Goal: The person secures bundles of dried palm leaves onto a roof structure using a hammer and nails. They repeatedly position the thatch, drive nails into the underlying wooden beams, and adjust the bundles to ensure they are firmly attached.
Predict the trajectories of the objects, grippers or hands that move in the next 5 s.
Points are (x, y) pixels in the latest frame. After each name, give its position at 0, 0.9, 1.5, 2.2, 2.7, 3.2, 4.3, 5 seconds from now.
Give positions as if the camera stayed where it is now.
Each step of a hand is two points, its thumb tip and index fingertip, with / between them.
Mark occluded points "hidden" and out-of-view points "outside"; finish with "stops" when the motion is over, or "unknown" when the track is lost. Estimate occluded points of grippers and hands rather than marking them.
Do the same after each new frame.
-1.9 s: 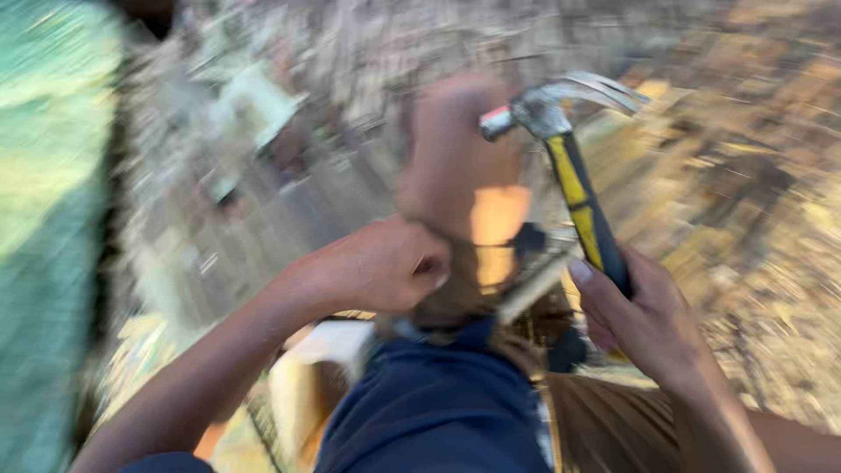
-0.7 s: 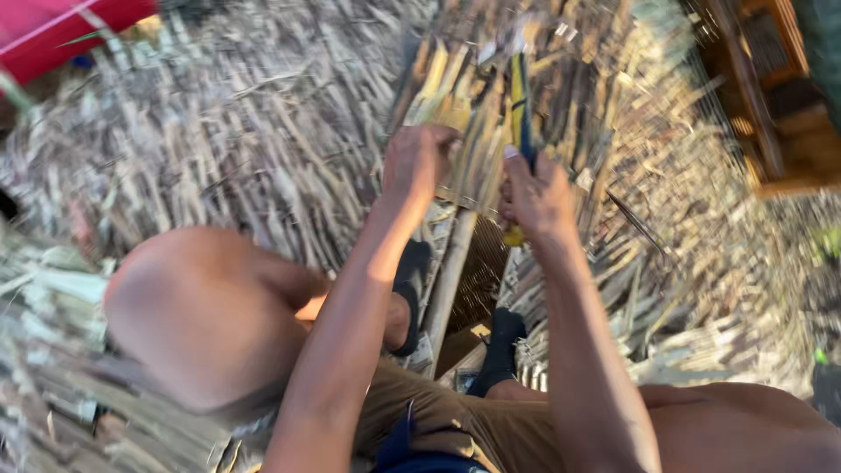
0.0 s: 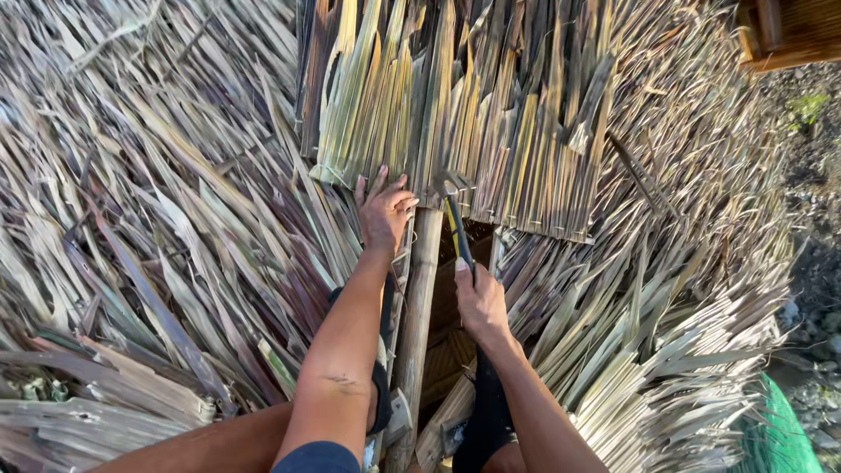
claw hammer with yellow and black handle: (456, 226) (450, 232) (506, 190) (483, 219) (466, 220) outside outside outside
left hand: (411, 198)/(411, 197) (353, 189)/(333, 188) (350, 169)/(338, 170) (345, 172)/(330, 175) (356, 171)/(353, 170) unknown
right hand: (461, 266)/(466, 283) (453, 266)/(460, 287) (471, 253)/(468, 262) (463, 269)/(464, 263) (471, 242)/(482, 264) outside outside outside

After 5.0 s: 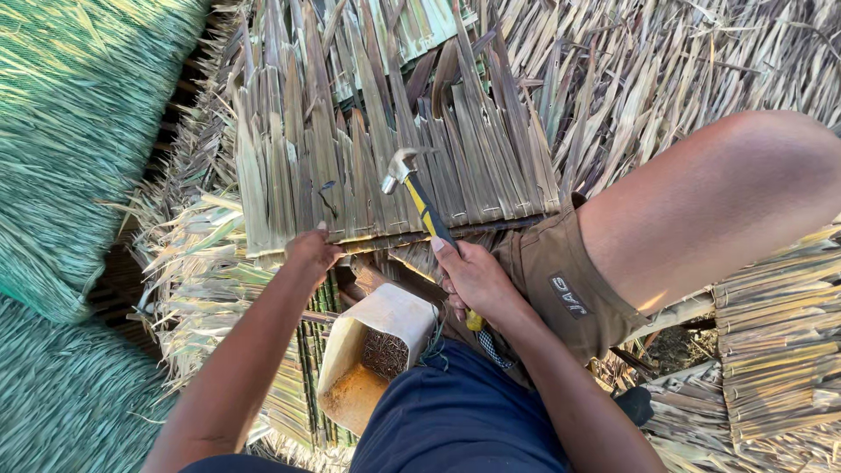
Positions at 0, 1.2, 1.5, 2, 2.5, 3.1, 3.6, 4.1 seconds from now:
claw hammer with yellow and black handle: (428, 214) outside outside (781, 445) (751, 425) (747, 427) (741, 427) (767, 439)
yellow-green palm thatch panel: (392, 147) outside outside outside (804, 323) (824, 331) stops
left hand: (326, 226)/(326, 232) outside outside (760, 278)/(754, 277) (717, 269)/(707, 267) (722, 357)/(722, 361) (723, 373)/(726, 373) (718, 368)/(721, 369)
right hand: (438, 243)/(445, 269) outside outside (772, 457)/(738, 465) (739, 434)/(710, 441) (743, 448)/(711, 448) (735, 449)/(698, 453) (764, 455)/(723, 446)

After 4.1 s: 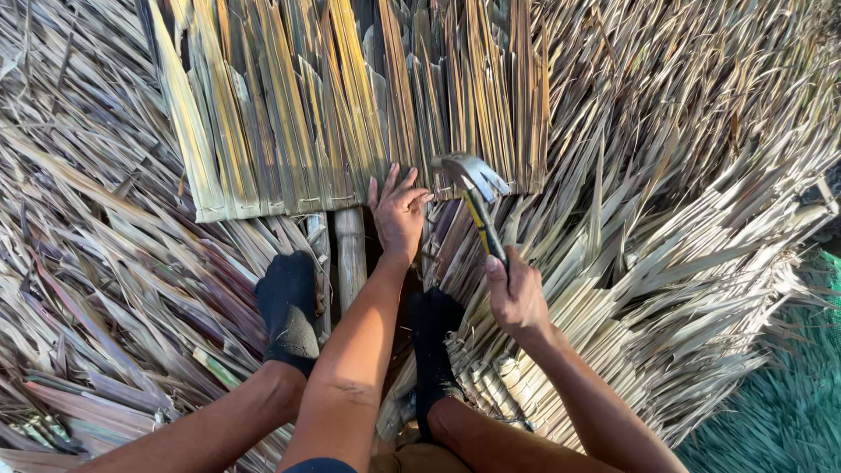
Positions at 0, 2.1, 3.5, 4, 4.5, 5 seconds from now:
claw hammer with yellow and black handle: (484, 223) (477, 224) (473, 211) (436, 193) (506, 216) (564, 400)
left hand: (425, 199)/(426, 197) (396, 188)/(393, 195) (249, 140)/(257, 140) (343, 171)/(346, 175) (475, 167)/(488, 169) (461, 169)/(445, 185)
right hand: (490, 254)/(488, 270) (489, 244)/(503, 261) (502, 250)/(514, 242) (485, 230)/(501, 222) (513, 265)/(532, 278) (519, 431)/(540, 463)

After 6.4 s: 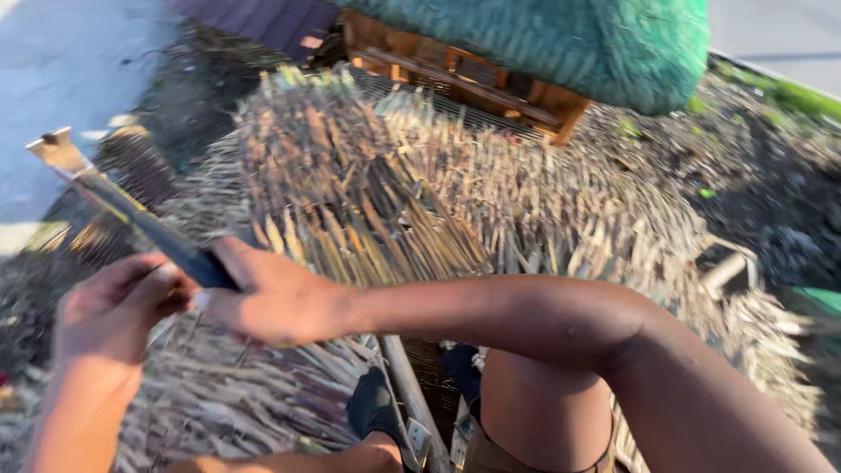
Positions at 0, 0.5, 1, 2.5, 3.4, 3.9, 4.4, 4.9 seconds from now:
claw hammer with yellow and black handle: (147, 226) (156, 322) outside outside outside outside (298, 278) (387, 317)
left hand: (162, 279)/(170, 270) (181, 320)/(191, 324) outside outside outside outside (302, 344)/(303, 353) (351, 313)/(353, 313)
right hand: (204, 299)/(221, 285) (188, 346)/(218, 345) outside outside outside outside (306, 292)/(329, 301) (396, 334)/(406, 344)

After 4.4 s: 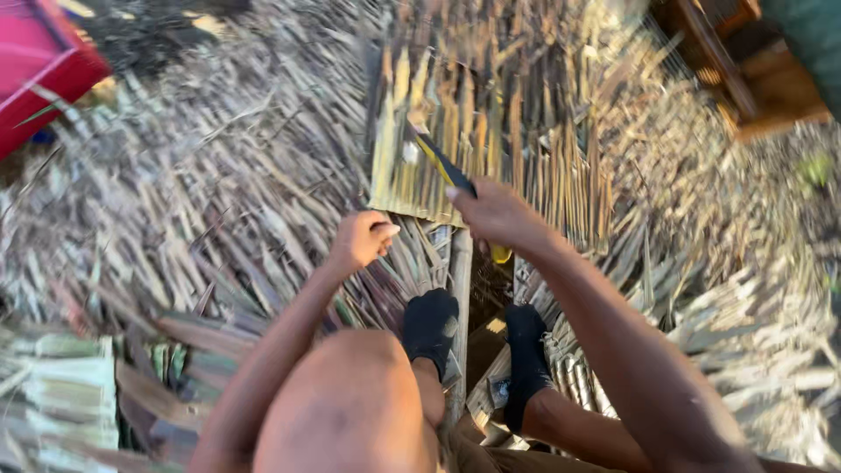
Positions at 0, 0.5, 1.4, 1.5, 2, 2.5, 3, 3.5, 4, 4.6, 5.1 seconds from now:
claw hammer with yellow and black handle: (447, 168) (480, 242) (474, 234) (477, 228) (528, 221) (492, 224) (481, 229) (489, 211) (475, 224) (479, 213) (290, 175)
left hand: (396, 228)/(391, 235) (443, 213)/(445, 213) (447, 213)/(450, 212) (450, 217)/(451, 210) (500, 218)/(504, 214) (399, 214)/(405, 217) (417, 216)/(409, 219) (418, 216)/(410, 221) (419, 218)/(409, 224) (424, 216)/(425, 215) (242, 263)/(250, 252)
right hand: (448, 191)/(465, 215) (480, 266)/(483, 281) (474, 251)/(479, 267) (479, 246)/(482, 267) (522, 240)/(512, 264) (490, 239)/(488, 262) (482, 249)/(487, 269) (483, 233)/(495, 232) (477, 243)/(484, 260) (480, 231)/(484, 247) (348, 199)/(376, 194)

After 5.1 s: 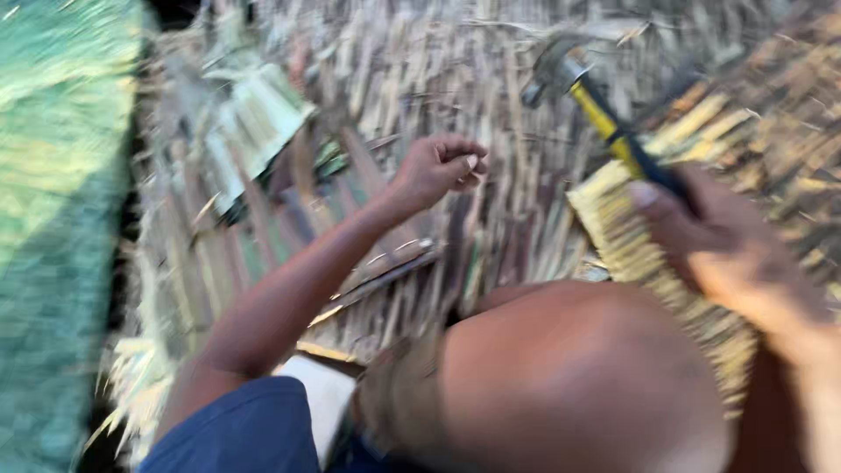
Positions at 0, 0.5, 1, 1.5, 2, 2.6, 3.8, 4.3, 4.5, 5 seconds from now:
claw hammer with yellow and black handle: (615, 134) (201, 373) (241, 302) (319, 241) (294, 228) (249, 231) (262, 303) (449, 111) outside (817, 409)
brown and green palm thatch panel: (282, 236) (282, 236) (282, 236) (282, 236) (282, 245) (250, 241) (147, 154) (356, 22) (582, 1) (722, 233)
left hand: (477, 156)/(488, 153) (299, 446)/(319, 401) (219, 464)/(213, 463) (320, 316)/(309, 269) (278, 303)/(297, 268) (233, 289)/(227, 257) (24, 173)/(26, 161) (335, 18)/(341, 8) outside (677, 321)/(680, 325)
right hand: (646, 201)/(661, 217) (277, 389)/(298, 341) (295, 325)/(320, 299) (367, 271)/(394, 261) (337, 267)/(369, 261) (290, 271)/(333, 259) (301, 313)/(300, 310) (556, 167)/(546, 137) outside (781, 444)/(811, 439)

